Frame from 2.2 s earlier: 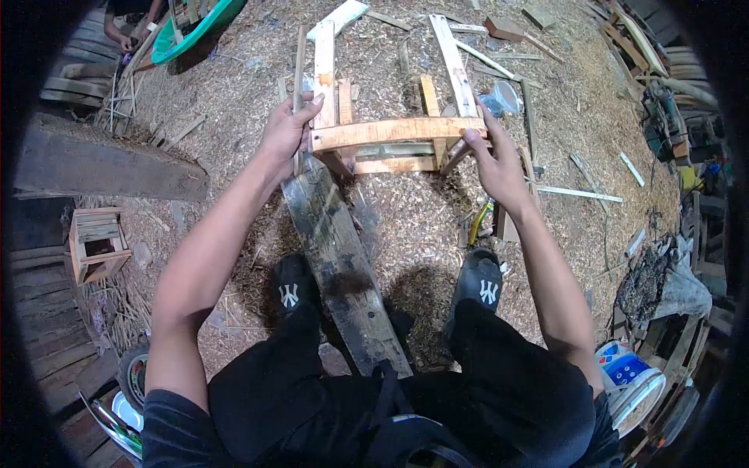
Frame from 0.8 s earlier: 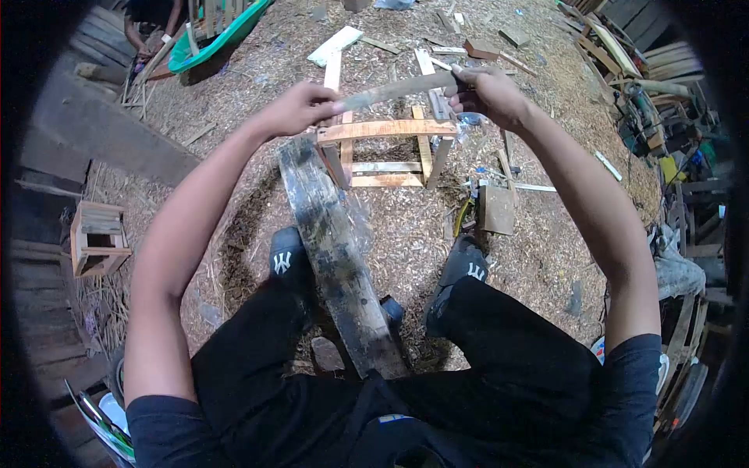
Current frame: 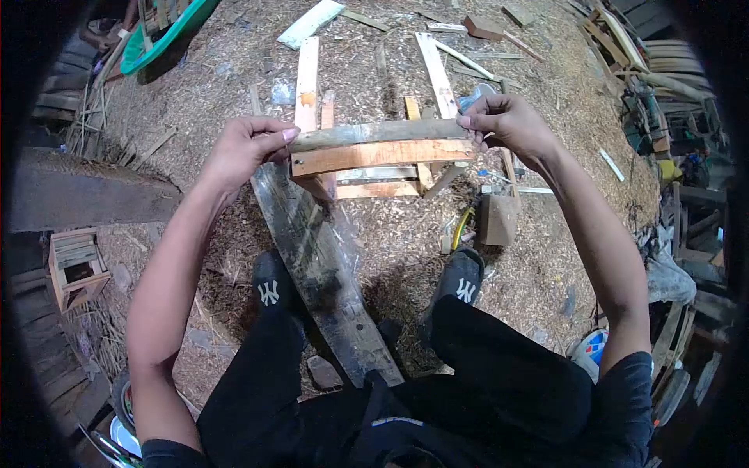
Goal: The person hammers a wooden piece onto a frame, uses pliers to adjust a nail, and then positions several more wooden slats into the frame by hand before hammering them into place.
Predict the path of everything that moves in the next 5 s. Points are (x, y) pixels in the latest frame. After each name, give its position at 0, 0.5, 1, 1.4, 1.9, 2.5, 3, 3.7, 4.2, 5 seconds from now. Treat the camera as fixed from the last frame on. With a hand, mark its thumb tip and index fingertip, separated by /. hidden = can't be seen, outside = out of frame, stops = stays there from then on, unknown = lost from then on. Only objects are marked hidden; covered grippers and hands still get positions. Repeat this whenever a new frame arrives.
thin grey wooden slat: (378, 131) (378, 133) (375, 121) (377, 122) (378, 126) (375, 125) (379, 124) (381, 123) (381, 124) (381, 115)
right hand: (460, 120)/(465, 124) (459, 124)/(463, 121) (459, 124)/(462, 121) (462, 118)/(465, 120) (460, 124)/(458, 117) (461, 121)/(458, 118) (463, 127)/(461, 117) (468, 125)/(461, 115) (468, 130)/(464, 123) (460, 123)/(458, 106)

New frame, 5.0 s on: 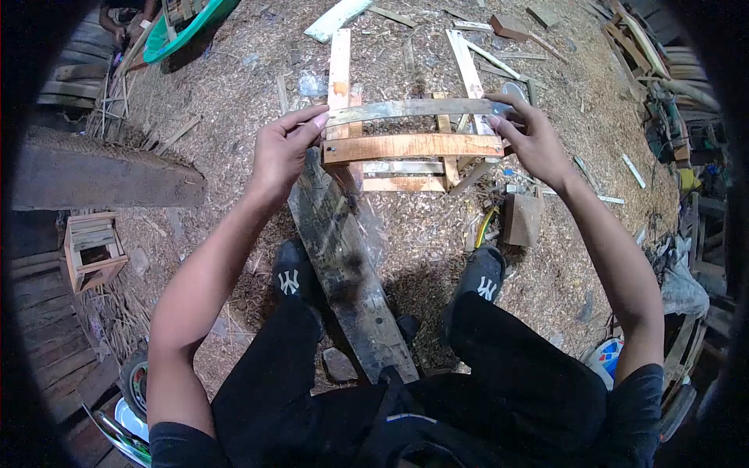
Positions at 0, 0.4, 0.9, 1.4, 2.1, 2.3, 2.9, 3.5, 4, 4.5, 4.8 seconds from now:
thin grey wooden slat: (412, 108) (410, 113) (409, 113) (412, 117) (413, 116) (413, 117) (410, 118) (412, 121) (411, 121) (414, 123) (414, 163)
left hand: (324, 119)/(328, 112) (319, 118)/(328, 108) (318, 119)/(327, 107) (323, 119)/(330, 110) (325, 120)/(327, 114) (325, 121)/(327, 114) (320, 120)/(327, 115) (327, 122)/(327, 113) (330, 127)/(326, 117) (308, 121)/(313, 115) (323, 165)/(320, 158)
right hand: (490, 119)/(487, 102) (492, 122)/(491, 110) (491, 125)/(491, 116) (504, 111)/(496, 111) (499, 117)/(492, 113) (500, 115)/(491, 111) (497, 122)/(491, 116) (495, 124)/(491, 118) (495, 124)/(497, 125) (513, 132)/(514, 134) (504, 173)/(511, 168)

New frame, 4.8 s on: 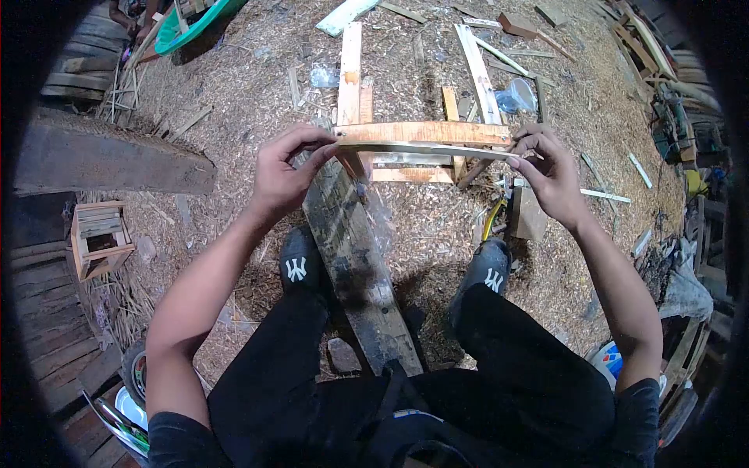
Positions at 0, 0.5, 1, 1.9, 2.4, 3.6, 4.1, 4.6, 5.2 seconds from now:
wooden stool frame: (423, 132) (423, 132) (424, 129) (445, 124) (452, 154) stops
thin grey wooden slat: (424, 149) (425, 153) (421, 149) (451, 100) (457, 71) (460, 70) stops
left hand: (334, 149)/(331, 142) (340, 164)/(336, 156) (339, 156)/(333, 135) (351, 95)/(366, 67) (357, 57)/(375, 50) (362, 57)/(377, 48) (365, 63)/(377, 53) stops
right hand: (512, 162)/(518, 157) (508, 155)/(514, 151) (507, 152)/(504, 114) (553, 108)/(537, 81) (550, 90)/(533, 81) (550, 89)/(551, 86) (555, 90)/(553, 88) (553, 91)/(558, 95) (555, 93)/(560, 97)

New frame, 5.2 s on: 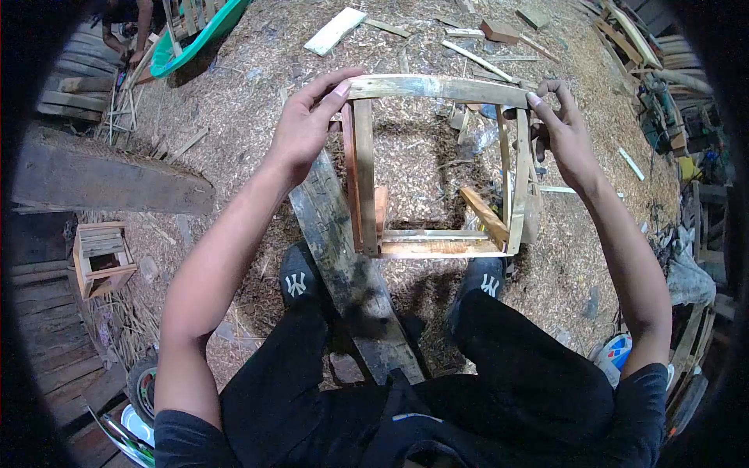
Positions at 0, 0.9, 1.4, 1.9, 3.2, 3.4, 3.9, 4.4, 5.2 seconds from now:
wooden stool frame: (438, 165) (437, 169) (437, 168) (437, 165) (437, 164) (436, 164) (436, 162) (437, 162) (435, 118)
thin grey wooden slat: (439, 88) (440, 89) (438, 90) (440, 104) (422, 160) (421, 158) (426, 130) (428, 124) (393, 165)
left hand: (346, 86)/(360, 74) (345, 87)/(360, 78) (345, 91)/(355, 74) (348, 98)/(356, 87) (350, 97)/(365, 87) (351, 96)/(365, 88) (343, 97)/(354, 89) (342, 104)/(351, 94) (359, 160)/(364, 156)
right hand: (531, 96)/(537, 99) (529, 99)/(521, 97) (530, 101)/(529, 92) (533, 103)/(532, 102) (523, 127)/(531, 124) (475, 200)/(499, 135) (497, 173)/(504, 148) (513, 141)/(525, 107) (493, 162)/(488, 160)

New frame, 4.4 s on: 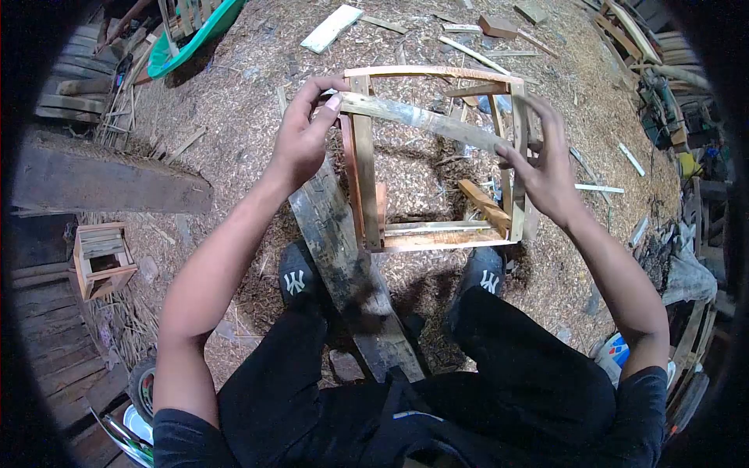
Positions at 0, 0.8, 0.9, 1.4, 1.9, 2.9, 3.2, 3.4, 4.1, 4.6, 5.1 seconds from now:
wooden stool frame: (434, 158) (432, 114) (429, 115) (438, 70) (433, 70) (430, 126) (426, 129) (426, 135) (423, 149) stops
thin grey wooden slat: (424, 119) (389, 161) (384, 169) (367, 185) (350, 172) (337, 199) (337, 209) (342, 221) (365, 221) (501, 115) (485, 118)
left hand: (336, 101)/(345, 91) (355, 157)/(361, 153) (356, 163)/(358, 157) (336, 145)/(334, 137) (305, 129)/(305, 117) (385, 141)/(376, 125) (380, 151)/(370, 129) (390, 164)/(372, 129) (374, 187)/(368, 188) (311, 177)/(343, 171) (328, 179)/(346, 170)
right hand: (511, 136)/(522, 102) (492, 157)/(487, 156) (488, 163)/(484, 156) (496, 123)/(521, 105) (476, 47)/(484, 57) (474, 149)/(490, 140) (469, 165)/(507, 149) (444, 211)/(456, 209) (380, 275)/(378, 276) (511, 186)/(490, 187) (503, 156)/(500, 162)

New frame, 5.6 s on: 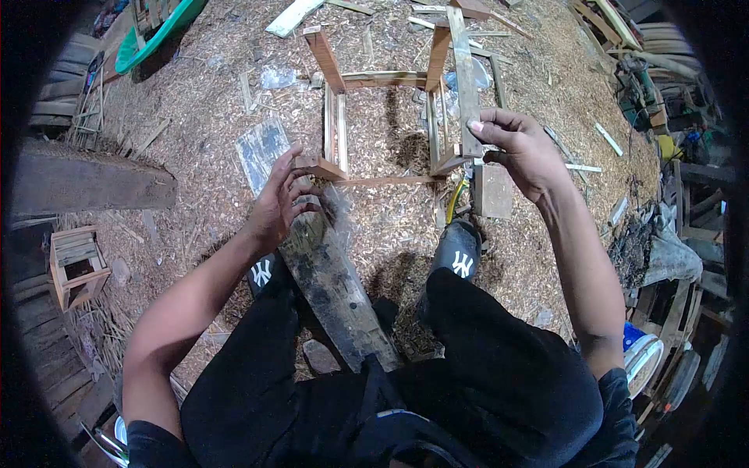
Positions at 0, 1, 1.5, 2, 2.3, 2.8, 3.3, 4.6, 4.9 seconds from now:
left hand: (286, 158)/(304, 150) (310, 158)/(322, 160) (309, 161)/(320, 162) (309, 160)/(319, 163) (310, 162)/(319, 162) (309, 161)/(320, 162) (310, 162)/(321, 163) (308, 168)/(317, 162) (326, 185)/(325, 165)
right hand: (472, 124)/(471, 124) (473, 127)/(475, 125) (474, 129)/(477, 129) (473, 129)/(475, 126) (472, 129)/(474, 126) (472, 133)/(472, 119) (472, 131)/(474, 119) (471, 129)/(463, 134) (448, 186)/(447, 138)

